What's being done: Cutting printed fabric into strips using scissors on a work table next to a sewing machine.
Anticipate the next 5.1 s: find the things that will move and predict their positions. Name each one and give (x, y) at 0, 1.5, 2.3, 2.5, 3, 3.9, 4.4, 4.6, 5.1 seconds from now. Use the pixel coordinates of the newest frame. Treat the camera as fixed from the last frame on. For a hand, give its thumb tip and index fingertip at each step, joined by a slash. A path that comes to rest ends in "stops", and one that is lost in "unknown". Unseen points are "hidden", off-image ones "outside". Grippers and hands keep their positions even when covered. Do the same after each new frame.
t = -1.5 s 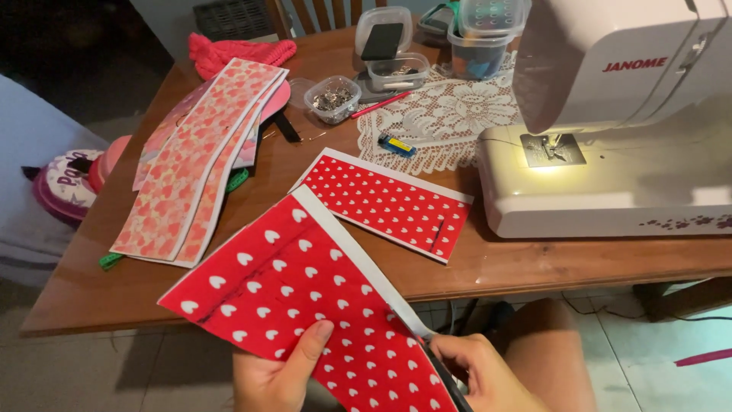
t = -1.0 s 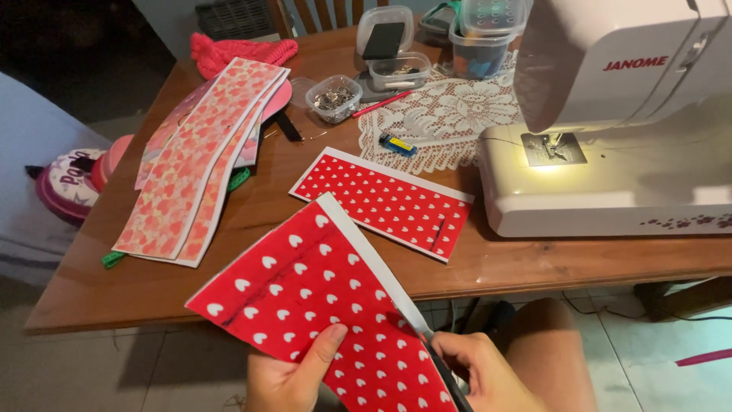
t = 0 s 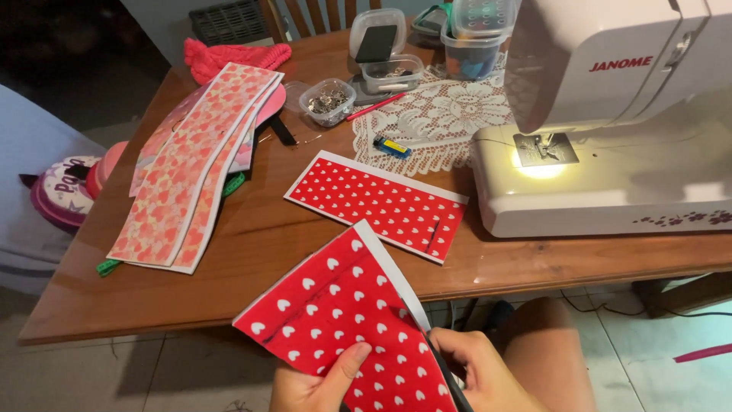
red heart-print fabric strip: (360, 341) (381, 366) (391, 379) (389, 382) (265, 249) (260, 236) (261, 247) stops
red heart-print fabric strip: (379, 205) (379, 205) (379, 205) (379, 205) (379, 205) (379, 222) (383, 259) stops
black-handled scissors: (435, 350) (431, 350) (430, 347) (427, 336) (445, 258) (383, 267) (483, 282) (491, 303) (500, 397)
left hand: (362, 347)/(343, 322) (356, 336)/(351, 320) (370, 352)/(369, 347) (371, 358)/(364, 353) (227, 199)/(169, 184) (311, 319)/(311, 270) (344, 354)/(339, 339) (387, 352)/(393, 339) (441, 358)/(443, 339)
right hand: (414, 375)/(414, 371) (405, 388)/(410, 370) (412, 386)/(422, 371) (414, 372)/(433, 374) (429, 280)/(447, 266) (401, 292)/(416, 268) (452, 300)/(465, 283) (468, 336)/(482, 326) outside

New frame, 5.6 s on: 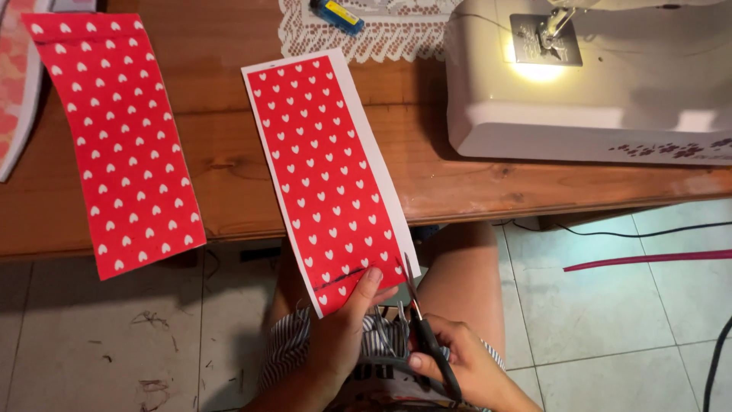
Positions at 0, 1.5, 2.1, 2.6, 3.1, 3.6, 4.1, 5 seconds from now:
red heart-print fabric strip: (325, 180) (335, 207) (325, 215) (329, 222) (323, 235) (317, 244) (321, 250) (331, 282)
black-handled scissors: (420, 320) (423, 324) (418, 326) (419, 329) (431, 332) (425, 318) (424, 314) (419, 311)
left hand: (376, 270)/(363, 250) (358, 283)/(352, 275) (354, 295)/(345, 285) (361, 306)/(350, 282) (340, 282)/(324, 247) (337, 288)/(297, 239) (340, 296)/(288, 235) (312, 277)/(241, 224)
right hand: (408, 358)/(416, 353) (412, 358)/(430, 359) (402, 353)/(434, 364) (402, 348)/(432, 361) (412, 358)/(438, 351) (415, 351)/(447, 346) (413, 345)/(443, 342) (410, 337)/(436, 336)

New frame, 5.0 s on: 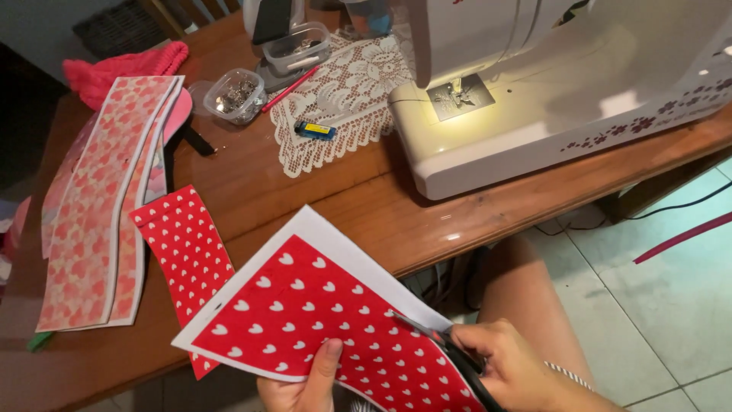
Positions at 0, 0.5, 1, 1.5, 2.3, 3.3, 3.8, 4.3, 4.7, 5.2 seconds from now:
red heart-print fabric strip: (349, 338) (365, 345) (371, 353) (379, 358) (392, 364) (406, 377) (367, 372) (367, 384) (366, 386) (386, 391)
black-handled scissors: (446, 346) (442, 339) (440, 337) (441, 345) (446, 339) (440, 315) (481, 330) (478, 332) (473, 327) (469, 340)
left hand: (334, 337)/(278, 310) (357, 343)/(308, 315) (363, 346)/(317, 321) (344, 331)/(328, 317) (366, 338)/(347, 321) (381, 343)/(381, 336) (344, 340)/(333, 361) (349, 347)/(344, 368) (351, 350)/(347, 367) (369, 366)/(366, 365)
right hand: (443, 373)/(470, 366) (435, 371)/(459, 363) (431, 369)/(451, 360) (425, 382)/(451, 364) (427, 371)/(445, 358) (428, 357)/(448, 348) (497, 399)/(516, 346) (495, 405)/(517, 343) (487, 387)/(518, 342) (482, 400)/(520, 343)

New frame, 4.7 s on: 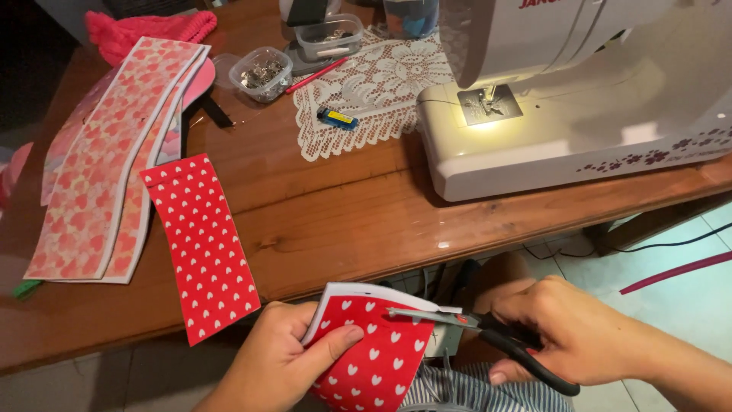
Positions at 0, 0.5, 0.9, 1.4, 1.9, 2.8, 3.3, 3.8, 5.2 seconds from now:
red heart-print fabric strip: (368, 368) (386, 376) (389, 380) (405, 383) (425, 385) (421, 396) (416, 368) (432, 291) (322, 243)
black-handled scissors: (478, 325) (472, 338) (469, 340) (462, 340) (454, 346) (439, 356) (441, 342) hidden (436, 347)
left hand: (357, 332)/(350, 348) (372, 350)/(368, 350) (372, 357)/(379, 338) (386, 364)/(395, 340) (394, 354)/(407, 339) (415, 373)/(388, 384) (432, 330)/(413, 309) (423, 325)/(390, 269) (360, 304)/(327, 259)
right hand: (488, 381)/(519, 345) (480, 395)/(520, 347) (475, 373)/(527, 349) (470, 365)/(519, 350) (465, 370)/(507, 353) (450, 387)/(486, 359) (432, 374)/(458, 373) unknown

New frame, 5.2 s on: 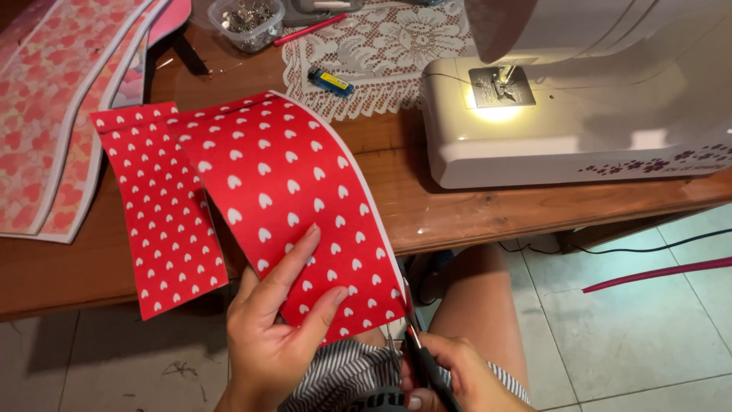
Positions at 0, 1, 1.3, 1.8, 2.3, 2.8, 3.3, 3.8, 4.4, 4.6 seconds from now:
red heart-print fabric strip: (303, 217) (304, 231) (304, 233) (315, 245) (321, 257) (334, 264) (320, 251) (321, 260) (332, 274) (348, 284)
black-handled scissors: (414, 338) (417, 343) (415, 343) (422, 349) (428, 350) (433, 342) (434, 342) (429, 337) (438, 340) (449, 341)
left hand: (341, 289)/(308, 235) (349, 311)/(309, 260) (351, 318)/(309, 267) (362, 329)/(320, 283) (367, 338)/(330, 292) (376, 345)/(344, 297) (348, 309)/(309, 246) (361, 321)/(317, 258) (375, 334)/(337, 276) (384, 342)/(351, 284)
right hand: (398, 396)/(410, 382) (398, 385)/(415, 373) (396, 379)/(416, 376) (401, 376)/(413, 371) (403, 373)/(403, 361) (423, 377)/(406, 349) (420, 388)/(405, 356) (417, 376)/(419, 356) (424, 381)/(417, 351) (441, 392)/(409, 339)

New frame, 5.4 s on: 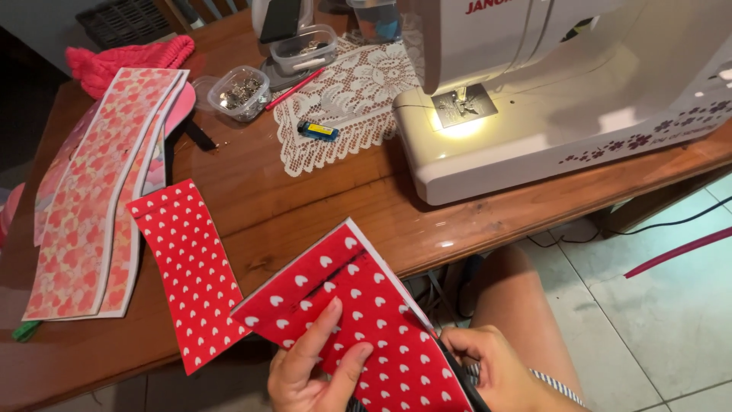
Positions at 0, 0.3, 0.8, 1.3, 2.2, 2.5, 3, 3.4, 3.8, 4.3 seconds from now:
red heart-print fabric strip: (366, 338) (366, 337) (375, 346) (388, 354) (400, 357) (399, 357) (401, 357) (377, 359) (231, 247) (202, 238)
black-handled scissors: (446, 353) (448, 352) (447, 349) (449, 348) (449, 330) (445, 323) (438, 303) (445, 296) (440, 286) (281, 268)
left hand: (371, 344)/(334, 306) (371, 345)/(335, 305) (384, 350)/(349, 310) (395, 359)/(364, 318) (406, 373)/(376, 325) (407, 373)/(378, 324) (409, 380)/(386, 327) (382, 385)/(358, 328) (213, 231)/(183, 173) (302, 291)/(299, 221)
right hand: (440, 402)/(425, 361) (429, 386)/(443, 370) (432, 390)/(425, 359) (431, 385)/(422, 357) (424, 371)/(423, 343) (421, 364)/(429, 347) (421, 359)/(416, 330) (427, 330)/(441, 339) (415, 322)/(427, 308) (296, 292)/(312, 292)

